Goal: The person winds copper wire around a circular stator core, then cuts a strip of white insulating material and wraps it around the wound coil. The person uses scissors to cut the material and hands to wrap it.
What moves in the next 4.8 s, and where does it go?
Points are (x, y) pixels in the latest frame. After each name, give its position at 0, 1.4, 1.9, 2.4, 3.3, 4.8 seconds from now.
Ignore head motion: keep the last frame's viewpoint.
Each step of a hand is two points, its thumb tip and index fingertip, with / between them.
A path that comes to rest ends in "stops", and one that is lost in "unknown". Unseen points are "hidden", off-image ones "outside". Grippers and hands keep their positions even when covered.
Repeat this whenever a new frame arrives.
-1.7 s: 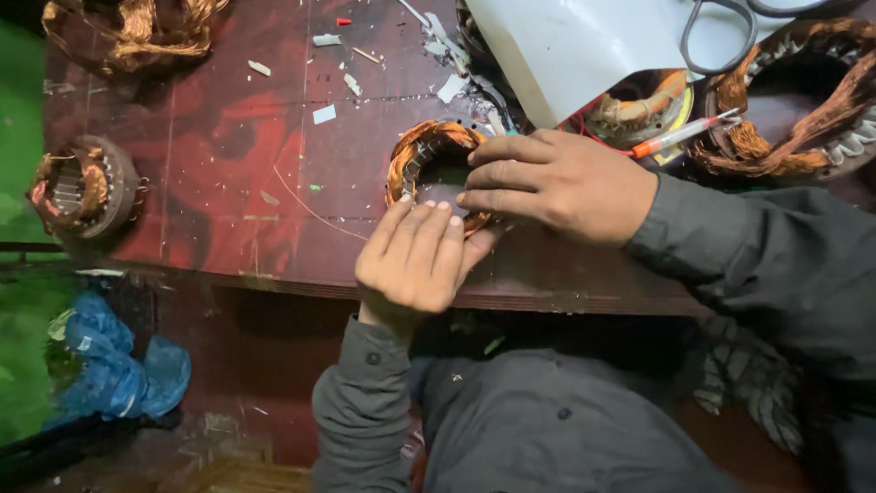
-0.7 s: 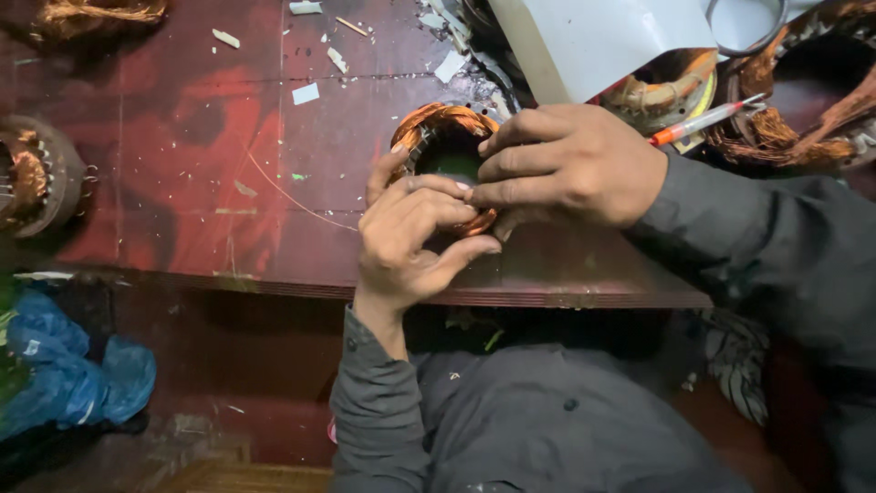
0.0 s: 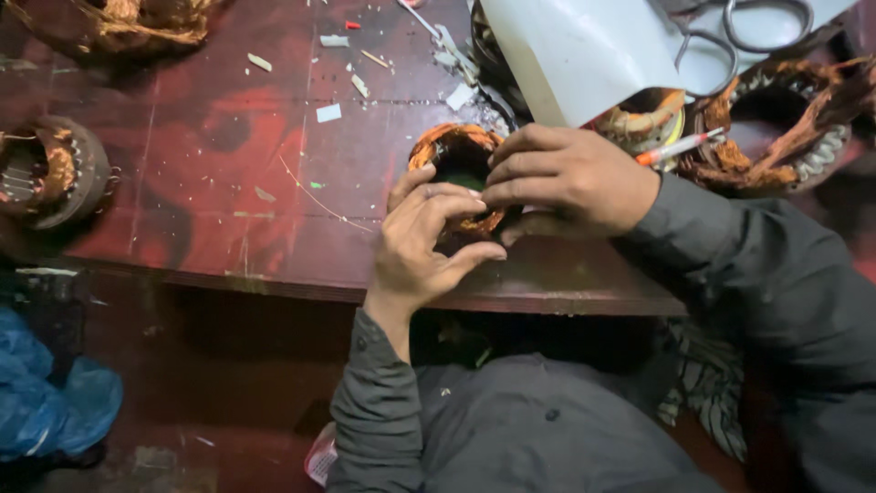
copper-wound stator core: (458, 178) (450, 182) (421, 166) (445, 159) (446, 165) (435, 165)
left hand: (504, 249)/(473, 208) (344, 241)/(339, 198) (304, 252)/(291, 235) (471, 227)/(452, 178) (324, 251)/(327, 217) (458, 218)/(441, 208)
right hand: (514, 233)/(487, 199) (483, 251)/(453, 208) (494, 181)/(449, 163) (488, 212)/(464, 174) (494, 203)/(453, 184) (469, 226)/(456, 199)

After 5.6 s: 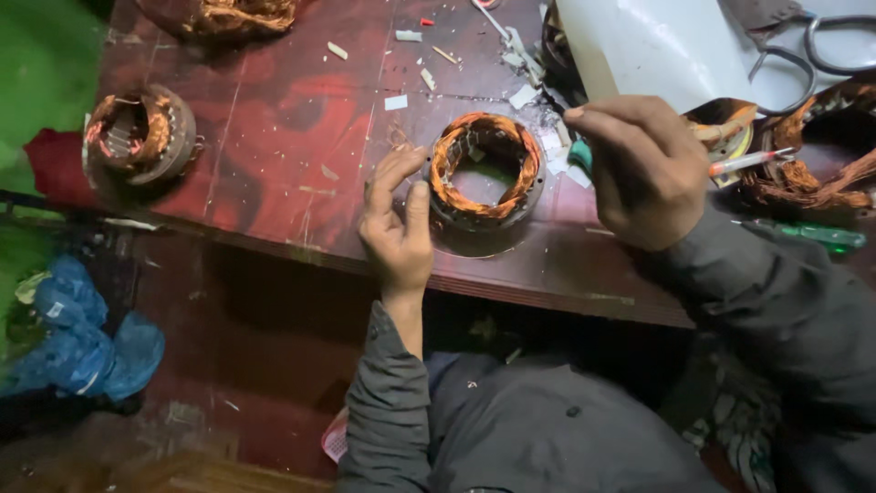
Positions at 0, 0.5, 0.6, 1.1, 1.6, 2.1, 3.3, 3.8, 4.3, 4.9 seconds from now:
left hand: (419, 180)/(415, 153) (405, 180)/(411, 160) (402, 178)/(410, 159) (397, 181)/(405, 166) (401, 179)/(409, 163) (426, 155)/(414, 122) (468, 121)/(475, 99) (412, 99)/(421, 96) (413, 93)/(415, 97) (414, 91)/(415, 95)
right hand: (596, 127)/(576, 104) (844, 24)/outside (815, 36)/(801, 9) (804, 41)/(786, 7) (806, 38)/(787, 4) (781, 59)/(759, 36) (824, 85)/(834, 64) outside unknown

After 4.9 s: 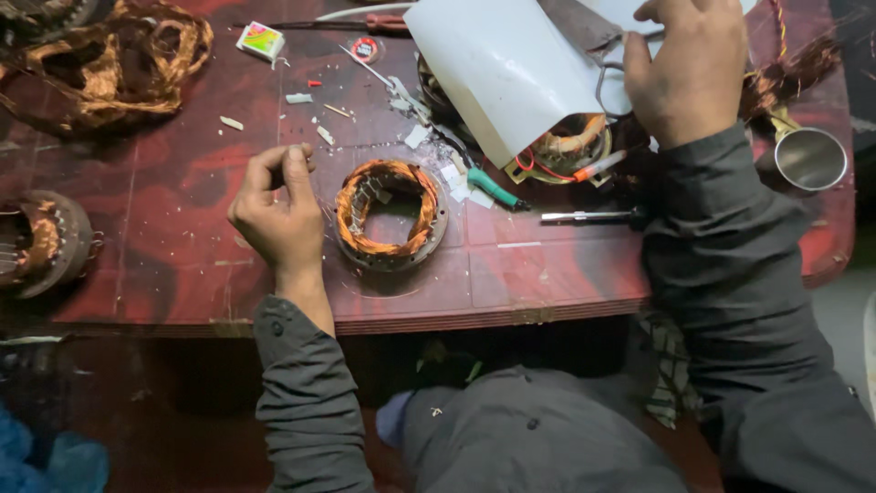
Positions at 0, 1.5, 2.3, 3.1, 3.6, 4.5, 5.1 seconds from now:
large metal scissors: (602, 37) (595, 35) (689, 32) outside outside outside (560, 284)
white insulating sheet: (504, 75) (504, 75) (504, 75) (562, 42) (548, 55) (518, 13) (589, 17)
left hand: (295, 151)/(299, 154) (289, 146)/(289, 151) (291, 143)/(294, 148) (458, 52)/(438, 1) (438, 63)/outside (410, 79)/(426, 19) (491, 99)/(496, 33)
right hand: (644, 50)/(649, 32) (666, 60)/(665, 21) (713, 50)/(727, 5) (794, 47)/(723, 0) (785, 12)/(720, 26) (788, 42)/(705, 68) (596, 400)/(557, 313)

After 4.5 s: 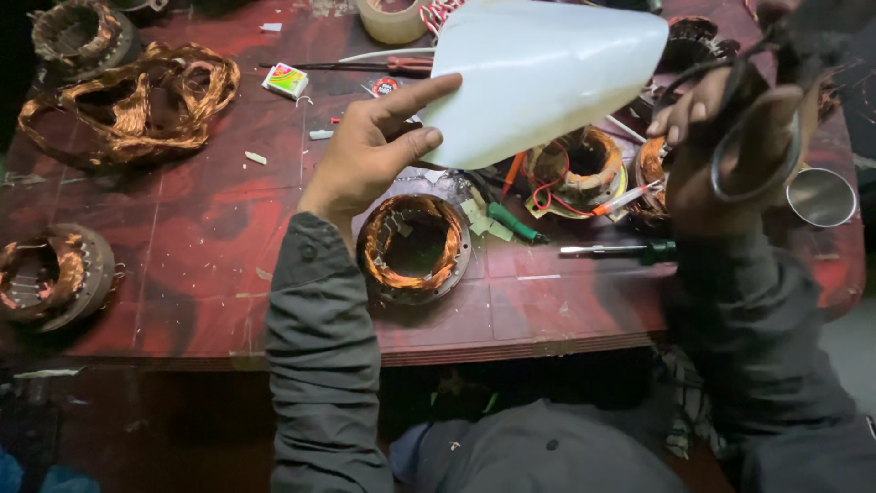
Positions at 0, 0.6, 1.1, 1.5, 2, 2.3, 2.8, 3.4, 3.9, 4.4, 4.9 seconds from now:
large metal scissors: (766, 66) (589, 338) (591, 318) (586, 327) (583, 328) (581, 331) (580, 327) (576, 336) (569, 344) (568, 341) (577, 349)
white insulating sheet: (541, 79) (608, 86) (616, 120) (609, 130) (610, 127) (609, 125) (612, 145) (615, 159) (596, 164) (600, 169) (609, 178)
narrow white insulating strip: hidden hidden hidden hidden hidden hidden hidden (552, 293) (541, 308) (535, 299) (546, 318)
left hand: (435, 135)/(451, 80) (515, 156)/(519, 95) (555, 212)/(547, 153) (552, 223)/(545, 162) (550, 223)/(543, 163) (553, 222)/(543, 163) (552, 263)/(541, 206) (551, 308)/(539, 251) (543, 329)/(529, 271) (530, 299)/(511, 250) (544, 313)/(521, 260)
right hand: (797, 112)/(716, 129) (623, 450)/(575, 355) (589, 403)/(567, 329) (564, 397)/(568, 332) (568, 397)/(576, 336) (568, 398)/(575, 340) (575, 394)/(572, 344) (583, 406)/(576, 355) (577, 410)/(574, 360) (582, 414)/(578, 359) (585, 424)/(579, 369)

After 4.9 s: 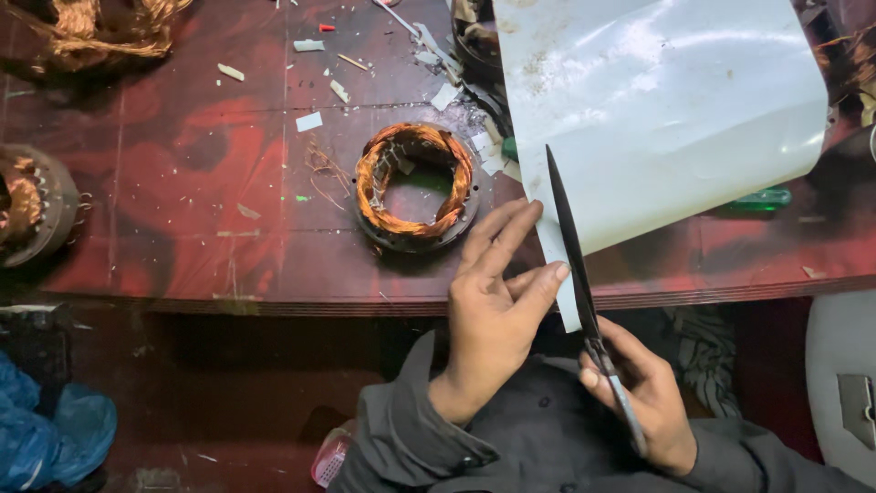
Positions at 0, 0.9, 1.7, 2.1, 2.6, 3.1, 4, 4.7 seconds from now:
large metal scissors: (584, 301) (581, 297) (592, 312) (585, 305) (586, 295) (578, 301) (570, 273) (569, 267)
white insulating sheet: (654, 107) (664, 111) (675, 141) (669, 140) (670, 145) (660, 147) stops
narrow white insulating strip: (558, 274) (558, 278) (575, 283) (563, 281) (564, 273) (552, 269) (541, 247) (541, 243)
left hand: (557, 267)/(536, 205) (562, 284)/(541, 221) (562, 258)/(546, 195) (552, 266)/(536, 206) (558, 276)/(546, 219) (533, 234)/(514, 170) (543, 263)/(522, 203) (543, 273)/(525, 211)
right hand: (585, 379)/(583, 322) (580, 374)/(580, 314) (583, 385)/(585, 329) (582, 378)/(581, 326) (581, 374)/(580, 319) (581, 379)/(579, 321) (569, 346)/(559, 299) (574, 345)/(562, 309)

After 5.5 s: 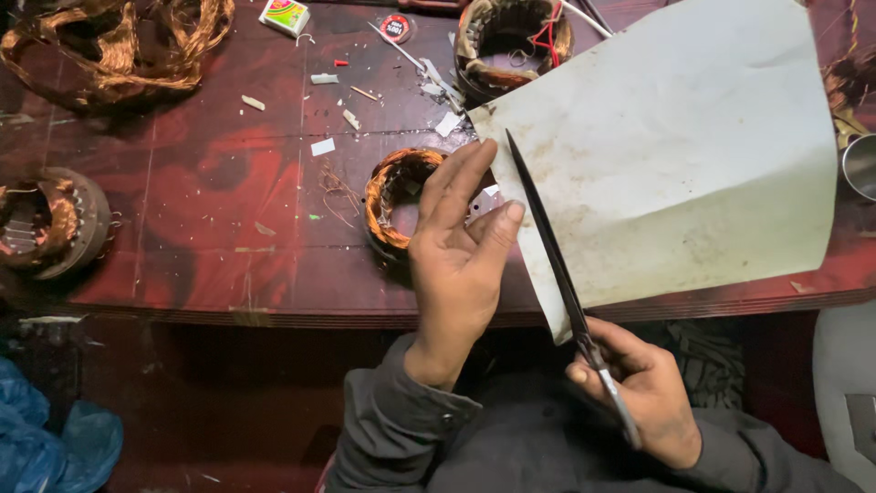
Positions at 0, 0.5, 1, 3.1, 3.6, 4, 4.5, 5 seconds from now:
large metal scissors: (567, 290) (568, 283) (567, 279) (790, 290) (726, 76) (674, 34) (564, 191) (533, 201)
white insulating sheet: (671, 167) (679, 178) (684, 174) hidden outside stops
narrow white insulating strip: (528, 244) (533, 241) (532, 233) hidden (489, 167) (503, 147) (407, 101) (326, 168)
left hand: (515, 211)/(488, 149) (535, 245)/(510, 181) (536, 242)/(511, 177) unknown
right hand: (575, 376)/(571, 323) (575, 368)/(570, 310) (574, 358)/(570, 305) (754, 378)/(692, 310) (672, 131)/(710, 51) (621, 122)/(659, 49) (577, 255)/(600, 170) (555, 260)/(570, 176)

